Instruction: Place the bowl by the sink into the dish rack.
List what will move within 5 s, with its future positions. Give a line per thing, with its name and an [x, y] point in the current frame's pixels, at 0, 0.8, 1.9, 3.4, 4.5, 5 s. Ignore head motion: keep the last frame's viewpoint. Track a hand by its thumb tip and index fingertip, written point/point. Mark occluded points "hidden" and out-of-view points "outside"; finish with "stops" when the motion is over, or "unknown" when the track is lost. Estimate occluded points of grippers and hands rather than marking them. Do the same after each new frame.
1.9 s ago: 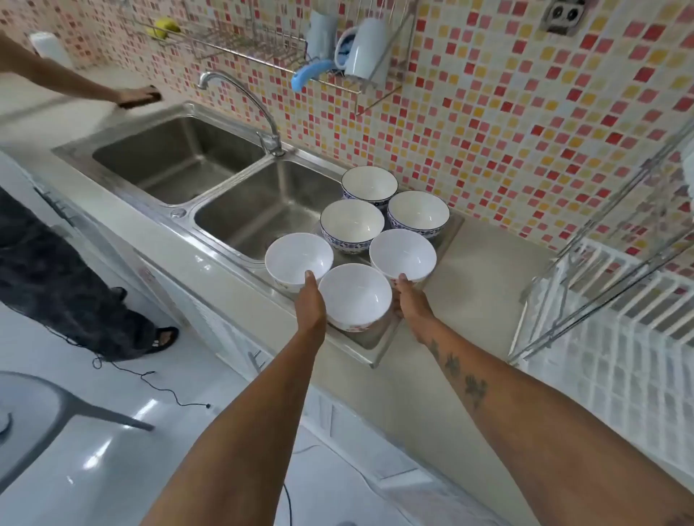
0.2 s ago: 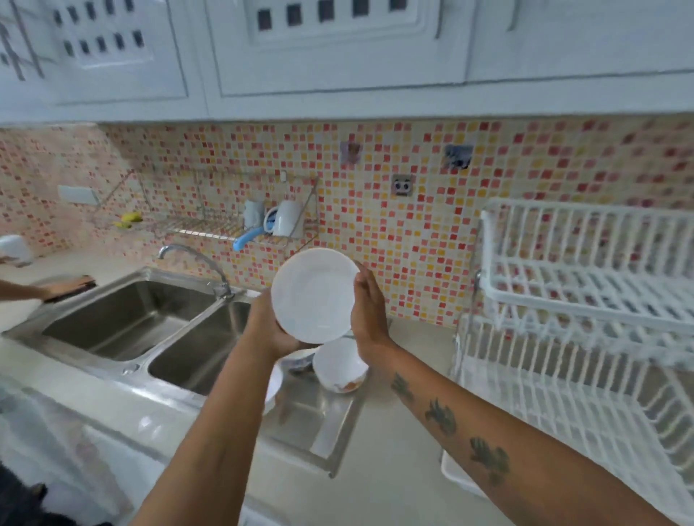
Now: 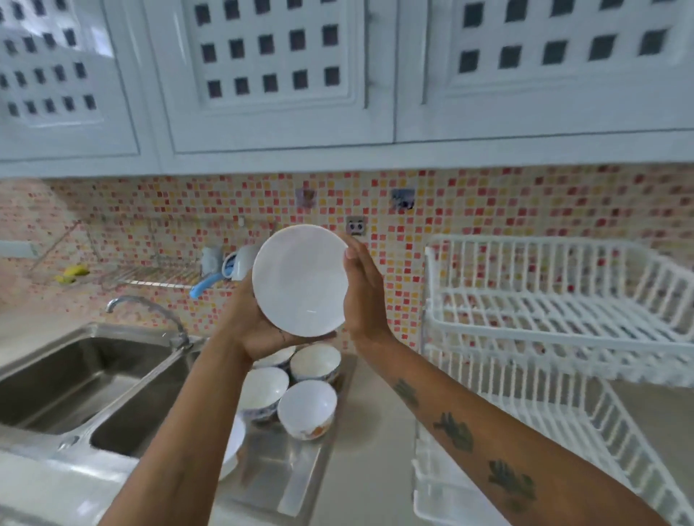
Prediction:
white bowl with cartoon print: [301, 280] [639, 214] [632, 310] hidden hidden hidden
white bowl with cartoon print: [232, 444] hidden hidden hidden [198, 434] [207, 436]
left hand: [281, 265]/[321, 265] [635, 190]/[617, 213] [667, 333]/[582, 279] [298, 240]/[313, 252] [158, 414]/[187, 426] [175, 428]/[191, 435]
right hand: [348, 251]/[333, 233] [678, 183]/[657, 214] [657, 295]/[642, 287] [332, 218]/[318, 217] [237, 411]/[235, 418] [239, 418]/[233, 425]

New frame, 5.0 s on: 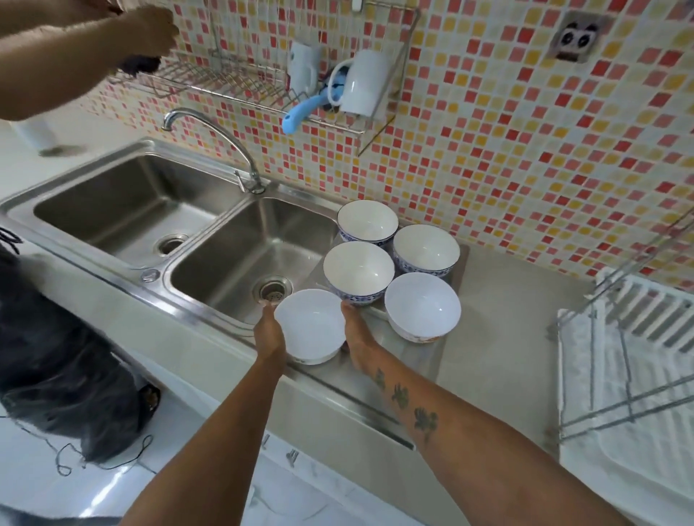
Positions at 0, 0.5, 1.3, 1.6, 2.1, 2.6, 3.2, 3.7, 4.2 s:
white bowl with cartoon print: [310, 325] [335, 278] outside hidden outside outside outside outside outside
left hand: [268, 302]/[283, 309] [278, 247]/[308, 258] unknown
right hand: [339, 304]/[328, 306] [385, 256]/[372, 259] unknown

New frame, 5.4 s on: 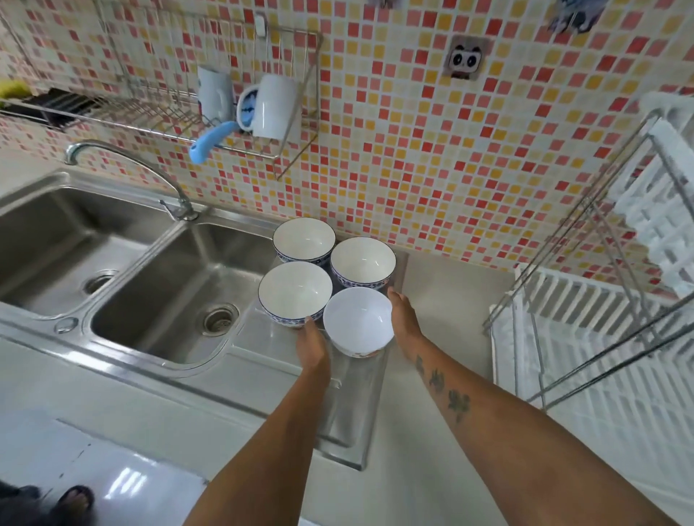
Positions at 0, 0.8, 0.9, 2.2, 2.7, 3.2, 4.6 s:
white bowl with cartoon print: [359, 321] [360, 322] [360, 321] hidden hidden outside outside
left hand: [309, 319]/[327, 331] [322, 315]/[335, 314] [321, 313]/[337, 311] unknown

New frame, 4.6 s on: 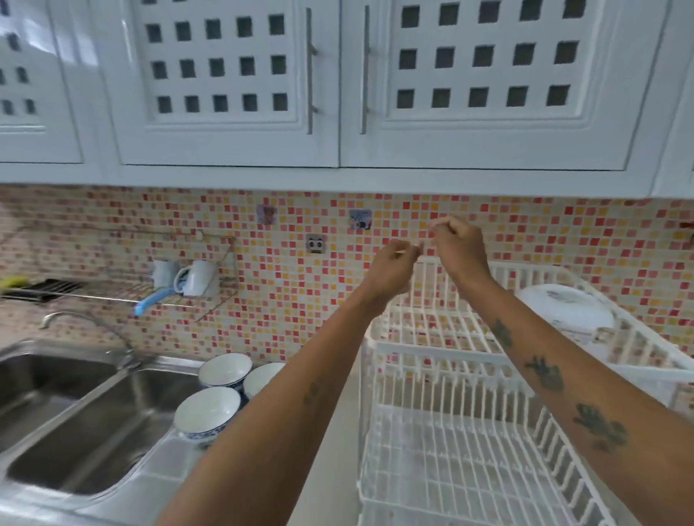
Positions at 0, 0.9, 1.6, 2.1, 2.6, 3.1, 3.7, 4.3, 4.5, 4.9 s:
blue floral patterned bowl: [207, 413] [207, 413] [207, 413] [211, 414] [209, 390] [255, 305] [438, 231] [452, 290] [449, 302] [444, 319]
left hand: [420, 242]/[412, 247] [143, 306]/[177, 315] [161, 383]/[178, 388] [189, 407]/[193, 404] [180, 386]/[186, 375] [208, 286]/[233, 280] [377, 186]/[430, 222] [463, 299]/[450, 283] [461, 315]/[428, 286] [465, 339]/[429, 309]
right hand: [438, 225]/[426, 235] [233, 302]/[222, 307] [240, 384]/[237, 392] [228, 407]/[233, 393] [233, 378]/[228, 366] [285, 280]/[269, 267] [490, 210]/[480, 179] [460, 262]/[449, 288] [455, 275]/[445, 295] [443, 295]/[441, 294]

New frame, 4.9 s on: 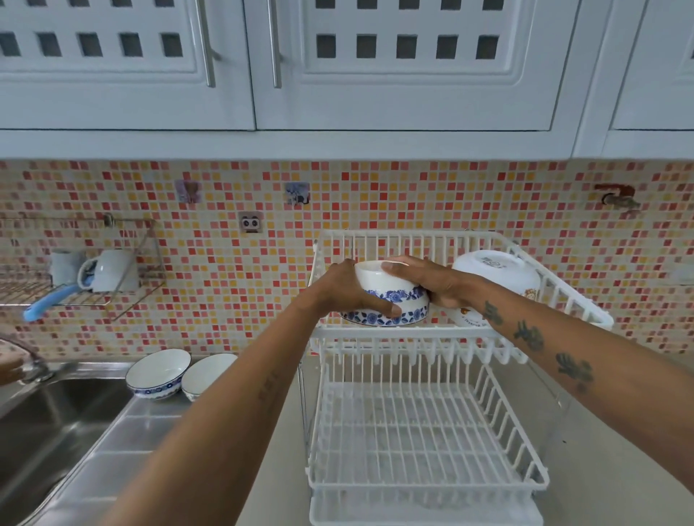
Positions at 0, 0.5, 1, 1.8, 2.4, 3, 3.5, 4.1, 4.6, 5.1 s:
blue floral patterned bowl: [386, 293] [386, 299] [388, 311] stops
blue floral patterned bowl: [206, 375] [206, 375] [206, 375] [206, 375] [206, 375] [206, 375] [209, 376] [219, 379] [211, 360] [173, 295]
left hand: [403, 314]/[369, 284] [396, 325]/[366, 278] [368, 248]/[332, 230] [114, 311]/[143, 326] [142, 354]/[159, 366] [168, 370]/[183, 370] [172, 376]/[184, 375] [193, 386]/[190, 381] [167, 358]/[188, 358] [112, 267]/[183, 275]
right hand: [381, 269]/[381, 268] [377, 290]/[378, 270] [366, 199]/[363, 203] [184, 285]/[176, 289] [224, 327]/[234, 335] [230, 343]/[239, 346] [235, 353]/[233, 360] [235, 379]/[240, 369] [230, 359]/[233, 342] [202, 288]/[195, 248]

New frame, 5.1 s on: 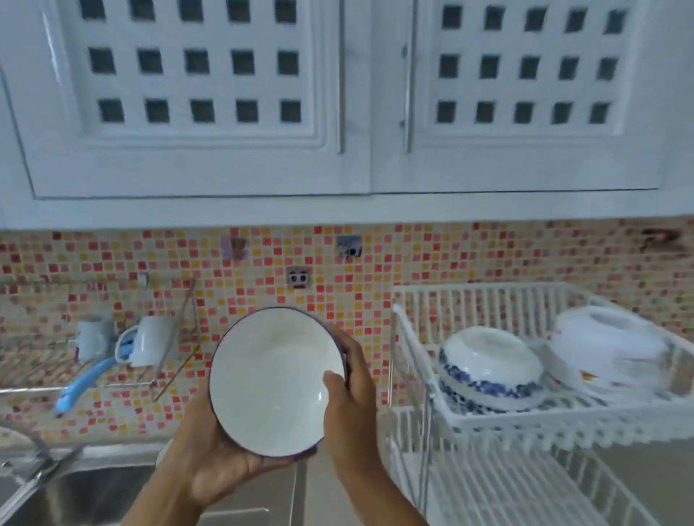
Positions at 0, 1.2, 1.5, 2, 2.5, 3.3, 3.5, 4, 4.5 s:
blue floral patterned bowl: [278, 381] [472, 326] [464, 334] [459, 344] [459, 345] [474, 339] [474, 339] hidden hidden
left hand: [234, 358]/[290, 356] [556, 361]/[467, 306] [505, 312]/[443, 321] [466, 324]/[433, 332] [478, 325]/[436, 329] [250, 343]/[252, 348] [175, 389]/[199, 397] [127, 449]/[146, 465] [146, 450]/[164, 458]
right hand: [326, 373]/[319, 327] [512, 298]/[510, 310] [505, 303]/[507, 316] [509, 319]/[500, 328] [510, 315]/[506, 321] [288, 320]/[284, 330] [224, 378]/[229, 393] [227, 431]/[235, 433] [219, 426]/[218, 434]

